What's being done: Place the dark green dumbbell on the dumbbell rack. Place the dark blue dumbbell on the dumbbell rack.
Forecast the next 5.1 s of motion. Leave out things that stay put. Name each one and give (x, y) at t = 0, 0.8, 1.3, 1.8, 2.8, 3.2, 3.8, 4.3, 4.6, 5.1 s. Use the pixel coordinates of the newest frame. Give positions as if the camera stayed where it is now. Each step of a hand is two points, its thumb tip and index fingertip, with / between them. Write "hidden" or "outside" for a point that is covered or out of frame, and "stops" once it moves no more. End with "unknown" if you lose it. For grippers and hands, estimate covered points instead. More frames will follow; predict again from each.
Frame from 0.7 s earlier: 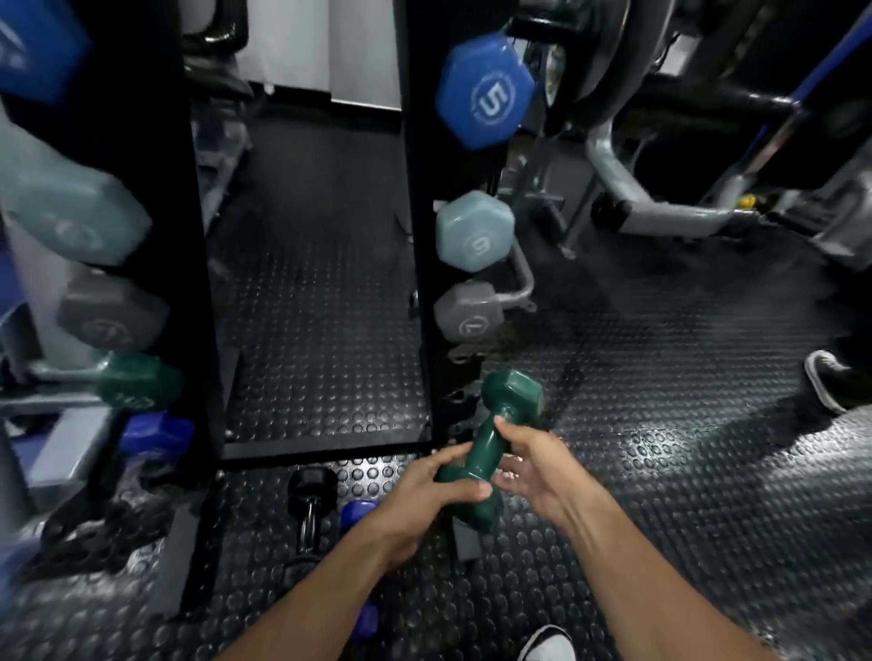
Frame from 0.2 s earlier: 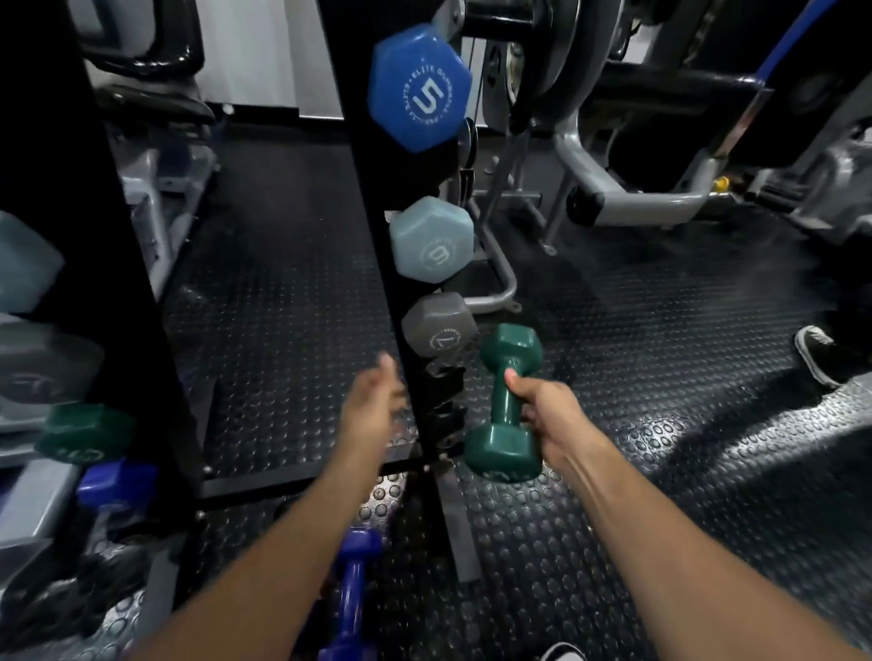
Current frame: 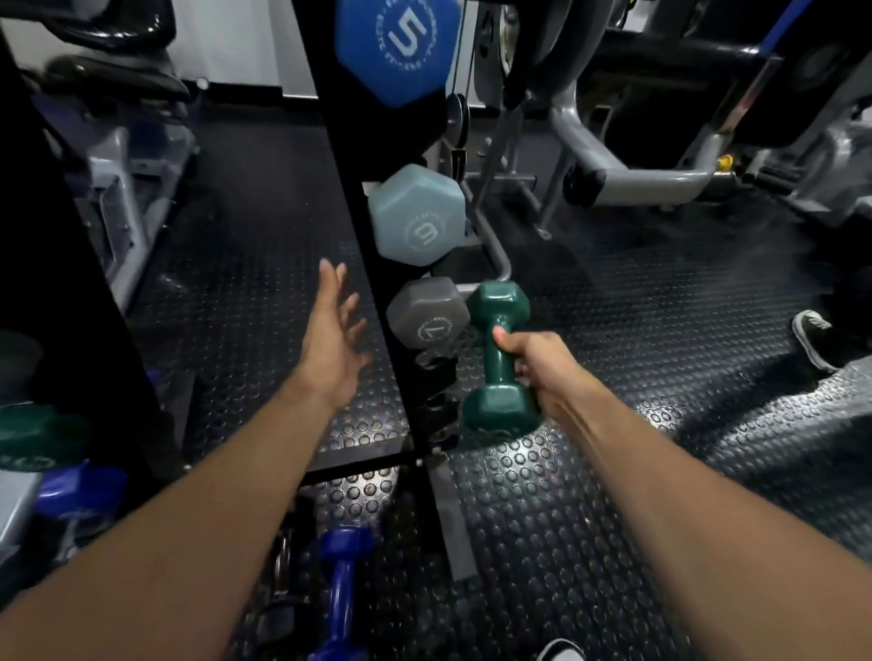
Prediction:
dark green dumbbell: (500, 363) (451, 359) (437, 371) stops
dark blue dumbbell: (341, 600) (341, 600) (341, 600) (341, 600) (332, 599) (338, 594) (376, 585) (418, 533) (455, 501) (489, 397)
left hand: (331, 260)/(349, 265) (361, 253)/(398, 260) (363, 252)/(387, 257) (362, 254)/(379, 258) (318, 600)/(298, 604) (369, 637)/(320, 615) outside/(360, 612) (420, 607)/(403, 570) (473, 588)/(450, 542) (368, 314)/(376, 312)
right hand: (491, 338)/(492, 351) (448, 323)/(446, 314) (434, 330)/(438, 327) (444, 335)/(438, 331) (321, 569)/(334, 522) (328, 572)/(329, 531) (371, 554)/(380, 529) (434, 515)/(427, 531) (460, 483)/(455, 493) (488, 376)/(492, 388)

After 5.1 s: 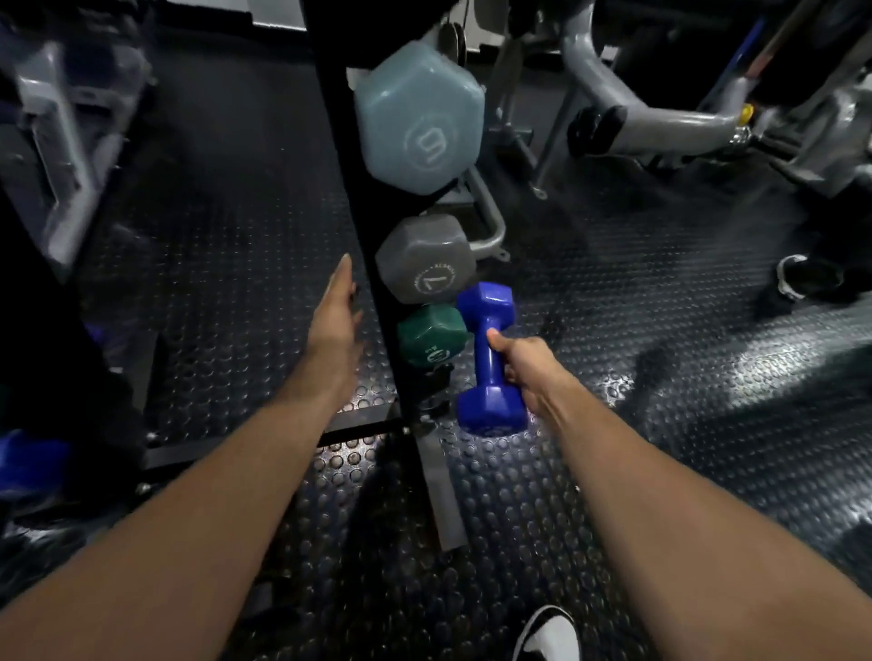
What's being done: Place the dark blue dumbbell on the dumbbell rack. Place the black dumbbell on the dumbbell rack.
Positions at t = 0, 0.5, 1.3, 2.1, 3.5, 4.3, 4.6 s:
dark blue dumbbell: (489, 361) (457, 362) (433, 380) stops
black dumbbell: (266, 597) (266, 597) (266, 597) (266, 597) (361, 515) (497, 407) (468, 395)
left hand: (353, 260)/(362, 261) (365, 254)/(403, 265) (360, 262)/(380, 263) (217, 550)/(204, 565) (365, 607)/(365, 559) (372, 352)/(379, 358) (382, 336)/(403, 331)
right hand: (487, 338)/(493, 351) (445, 324)/(461, 332) (436, 343)/(433, 343) (300, 513)/(313, 503) (400, 474)/(385, 491) (496, 381)/(491, 395) (457, 359)/(457, 373)

